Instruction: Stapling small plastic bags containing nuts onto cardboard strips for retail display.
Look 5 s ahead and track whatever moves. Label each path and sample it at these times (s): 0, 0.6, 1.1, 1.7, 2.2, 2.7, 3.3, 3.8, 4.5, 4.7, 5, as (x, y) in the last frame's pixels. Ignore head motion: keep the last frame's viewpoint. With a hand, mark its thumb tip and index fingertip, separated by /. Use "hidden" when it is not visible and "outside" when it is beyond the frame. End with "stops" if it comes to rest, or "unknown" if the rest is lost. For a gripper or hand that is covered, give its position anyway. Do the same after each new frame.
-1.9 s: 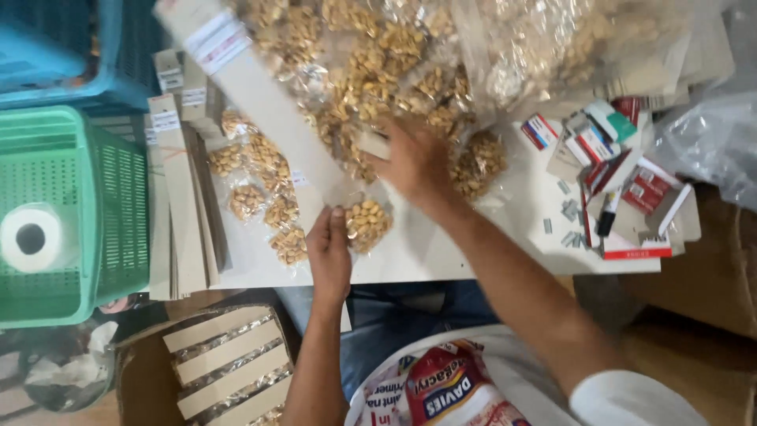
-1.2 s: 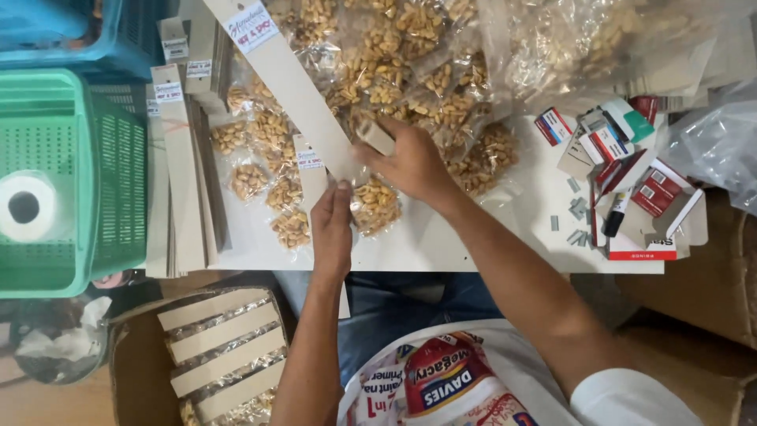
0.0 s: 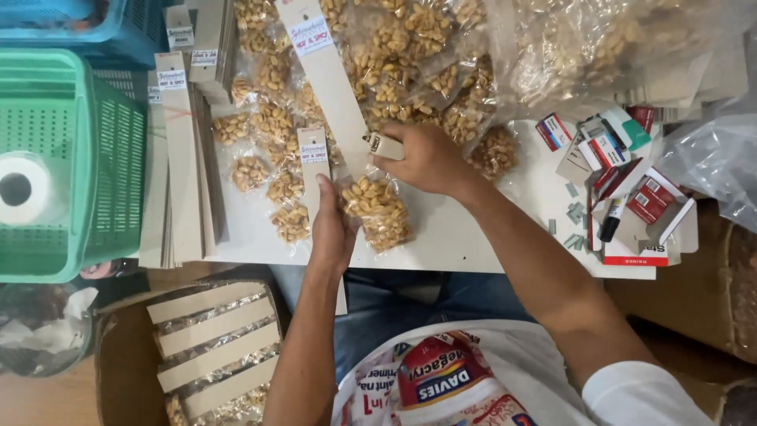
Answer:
small beige stapler: (383, 146) (386, 115) (425, 134) (386, 106) (440, 63) (374, 130) (381, 107) (429, 81) (365, 87) (368, 91) (395, 85)
labelled cardboard strip: (337, 104) (348, 123) (329, 116) (356, 127) (326, 148) (341, 149) (361, 156) (330, 153) (335, 159) (342, 158) (371, 162)
small bag of nuts: (373, 201) (389, 212) hidden hidden hidden hidden hidden hidden hidden hidden hidden
small bag of nuts: hidden hidden (382, 195) (391, 203) (364, 195) hidden hidden hidden hidden hidden hidden
small bag of nuts: hidden hidden hidden hidden hidden (361, 190) (386, 196) (363, 200) hidden hidden hidden
small bag of nuts: hidden hidden hidden hidden hidden hidden hidden (372, 152) (365, 188) (370, 191) (387, 188)
left hand: (321, 165)/(350, 162) (370, 196)/(383, 198) (352, 173)/(349, 162) (369, 178)/(376, 213) (334, 172)/(323, 167) (327, 146)/(341, 156) (364, 181)/(375, 177) (328, 162)/(317, 155) (327, 171)/(344, 198) (339, 169)/(358, 195) (356, 173)/(371, 182)
right hand: (370, 158)/(386, 155) (357, 91)/(350, 125) (392, 163)/(394, 139) (377, 91)/(359, 118) (460, 62)/(456, 34) (364, 147)/(372, 132) (367, 69)/(345, 112) (391, 116)/(398, 122) (351, 60)/(333, 93) (347, 70)/(329, 103) (364, 80)/(363, 101)

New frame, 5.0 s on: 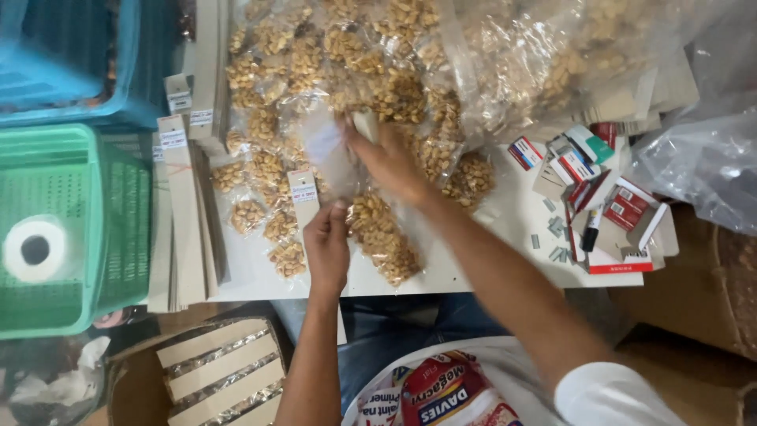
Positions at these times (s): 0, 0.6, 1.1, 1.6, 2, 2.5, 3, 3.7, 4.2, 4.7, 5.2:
small beige stapler: (364, 127) (351, 151) (324, 123) (344, 108) (386, 86) (335, 153) (318, 117) (431, 183) (437, 296) (390, 282) (423, 256)
labelled cardboard strip: (352, 195) (329, 195) (333, 204) (317, 213) (327, 210) (331, 213) (337, 218) (337, 220) (339, 217) (329, 216) (331, 224)
small bag of nuts: hidden (350, 202) (349, 215) (326, 220) (328, 214) hidden hidden hidden hidden hidden hidden
small bag of nuts: hidden hidden hidden hidden (345, 129) (332, 201) (336, 203) (326, 205) (325, 201) (321, 200) (326, 211)
left hand: (340, 206)/(355, 214) (302, 182)/(307, 171) (315, 193)/(335, 217) (291, 198)/(313, 207) (299, 192)/(295, 179) (301, 192)/(319, 197) (305, 197)/(320, 219) (316, 190)/(307, 179) (313, 195)/(303, 205) (318, 193)/(303, 178) (308, 215)/(291, 200)
right hand: (335, 126)/(339, 142) (339, 171)/(342, 156) (294, 126)/(300, 136) (355, 106)/(357, 98) (357, 117)/(358, 114) (325, 182)/(316, 141) (292, 127)/(292, 135) (404, 187)/(413, 189) (432, 292)/(424, 274) (391, 269)/(386, 263) (411, 264)/(411, 242)

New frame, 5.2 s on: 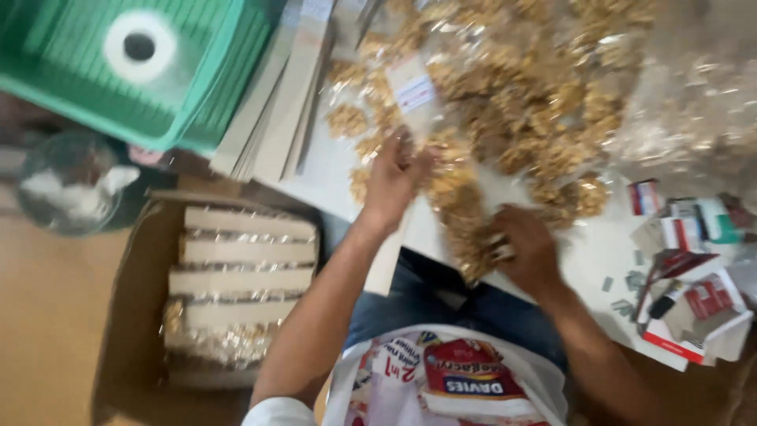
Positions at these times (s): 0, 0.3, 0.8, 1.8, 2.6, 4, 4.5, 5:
small beige stapler: (499, 246) (513, 231) (514, 224) (539, 76) hidden (491, 301) (476, 199) (504, 180)
labelled cardboard strip: (440, 172) (261, 259) (224, 364) hidden hidden hidden hidden hidden
labelled cardboard strip: (390, 243) (390, 243) (390, 243) (399, 200) (301, 198) (385, 64) (450, 71) (437, 66)
small bag of nuts: (442, 156) (282, 290) hidden hidden hidden hidden hidden hidden
small bag of nuts: hidden hidden hidden hidden (438, 209) (504, 253) (446, 228) (453, 218)
left hand: (430, 151)/(408, 128) (257, 307)/(250, 256) (259, 397)/(270, 379) (395, 270)/(377, 240) (319, 286)/(308, 273) (403, 207)/(390, 181) (423, 187)/(453, 194) (448, 201)/(450, 187)
right hand: (482, 248)/(494, 228) (504, 221)/(511, 218) (501, 207)/(510, 210) (525, 86)/(540, 67) (422, 194)/(401, 166) (502, 277)/(498, 278) (470, 216)/(478, 181) (481, 185)/(487, 151)

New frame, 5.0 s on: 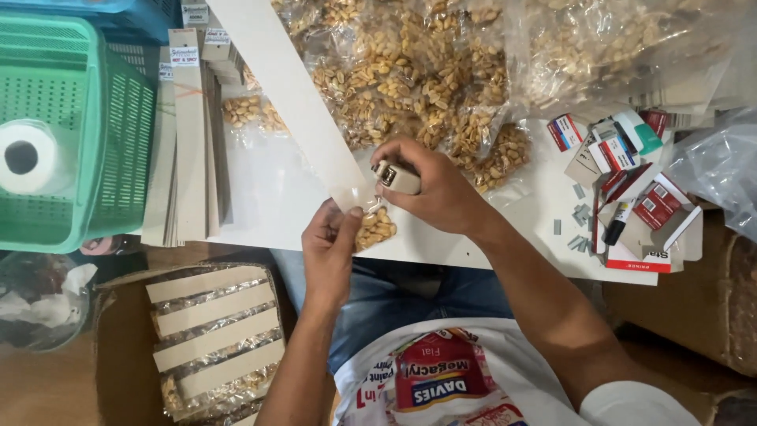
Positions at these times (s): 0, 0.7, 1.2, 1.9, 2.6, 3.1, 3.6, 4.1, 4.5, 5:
small beige stapler: (397, 178) (362, 152) (411, 147) (356, 137) (403, 131) (368, 157) (378, 129) (377, 137) (377, 142) (402, 143)
labelled cardboard strip: (296, 89) (239, 86) (234, 111) (273, 84) (240, 98) (284, 94) (330, 109) (297, 107) (303, 109) (331, 136)
small bag of nuts: (373, 225) (353, 223) (340, 221) hidden hidden hidden hidden hidden hidden hidden
small bag of nuts: hidden hidden (398, 173) (357, 210) (353, 211) hidden hidden hidden hidden hidden
small bag of nuts: hidden hidden hidden hidden hidden (352, 209) (374, 219) (371, 213) hidden hidden
small bag of nuts: hidden hidden hidden hidden hidden hidden hidden (398, 161) (369, 207) (388, 220)
left hand: (361, 211)/(360, 196) (349, 222)/(314, 193) (319, 211)/(323, 219) (332, 195)/(345, 208) (329, 198)/(333, 188) (326, 189)/(341, 180) (365, 202)/(375, 213) (335, 191)/(336, 181) (345, 187)/(358, 197) (361, 203)/(374, 214)
right hand: (378, 189)/(370, 155) (340, 126)/(334, 162) (387, 167)/(389, 133) (334, 156)/(345, 146) (411, 145)/(418, 124) (353, 168)/(364, 161) (364, 114)/(340, 134) (378, 142)/(389, 147) (354, 156)/(374, 155) (380, 163)/(379, 160)

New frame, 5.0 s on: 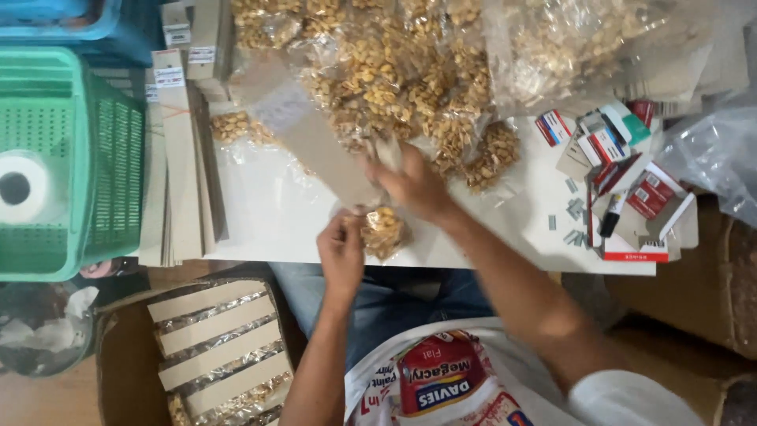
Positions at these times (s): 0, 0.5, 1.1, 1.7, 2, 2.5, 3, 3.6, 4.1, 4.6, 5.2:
small beige stapler: (387, 151) (406, 159) (359, 122) (432, 132) (459, 136) (452, 172) (385, 165) (361, 118) (429, 165) (437, 206) (348, 225)
labelled cardboard strip: (317, 148) (295, 139) (314, 136) (295, 161) (303, 165) (307, 168) (329, 149) (340, 167) (306, 163) (296, 186) (304, 167)
small bag of nuts: (380, 227) (356, 220) hidden hidden hidden hidden hidden hidden hidden hidden hidden
small bag of nuts: hidden (382, 217) (372, 219) (355, 216) (357, 213) (356, 214) hidden hidden hidden hidden hidden
small bag of nuts: hidden hidden hidden hidden hidden (433, 180) (373, 208) (378, 224) (346, 206) (326, 211) hidden
small bag of nuts: hidden hidden (430, 180) (430, 180) (430, 180) (430, 180) (430, 180) (430, 180) (432, 195) (429, 187) (324, 198)
left hand: (352, 212)/(365, 222) (326, 199)/(322, 190) (341, 208)/(354, 206) (325, 204)/(316, 195) (328, 210)/(327, 195) (324, 202)/(326, 187) (335, 194)/(343, 181) (361, 204)/(369, 199) (314, 193)/(314, 179) (291, 204)/(290, 197) (305, 188)/(323, 181)
right hand: (366, 173)/(365, 169) (378, 191)/(382, 186) (334, 113)/(325, 137) (467, 158)/(459, 149) (435, 127)/(441, 140) (436, 187)/(449, 163) (361, 186)/(377, 170) (342, 115)/(327, 141) (409, 185)/(403, 165) (441, 185)/(443, 187) (324, 218)/(324, 205)

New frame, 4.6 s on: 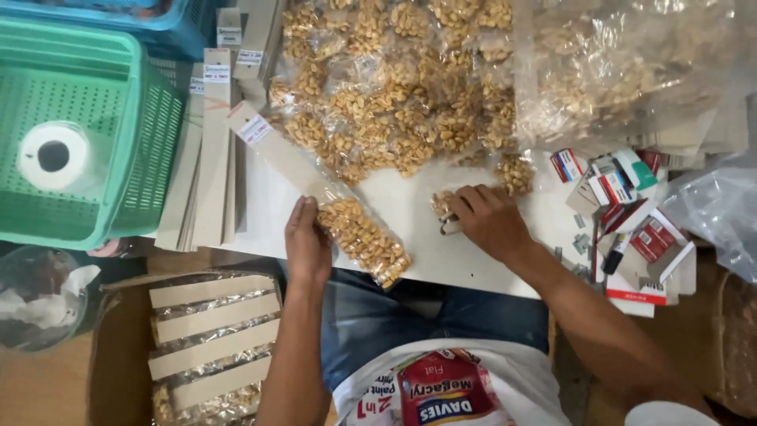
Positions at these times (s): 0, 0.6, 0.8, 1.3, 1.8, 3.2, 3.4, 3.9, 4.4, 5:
small beige stapler: (451, 224) (370, 228) (366, 136) (389, 148) (425, 233) (458, 254) (483, 293) (441, 251) (423, 235) (392, 202)
labelled cardboard strip: (315, 189) (330, 170) (330, 177) (343, 174) (325, 194) (328, 179) stops
small bag of nuts: (445, 205) (350, 200) (354, 205) (370, 213) (331, 193) hidden hidden hidden hidden hidden
left hand: (310, 205)/(309, 199) (331, 189)/(348, 185) (324, 199)/(340, 201) (342, 199)/(352, 200) (305, 187)/(313, 186) (442, 251)/(457, 252) (479, 287)/(487, 288) (445, 235)/(452, 222) (424, 212)/(428, 202) (346, 190)/(352, 184)
right hand: (456, 204)/(459, 206) (347, 219)/(349, 206) (338, 135)/(342, 136) (358, 144)/(356, 154) (407, 259)/(399, 227) (433, 311)/(434, 312) (533, 267)/(514, 288) (524, 249)/(522, 241) (433, 268)/(428, 253) (372, 211)/(373, 217)

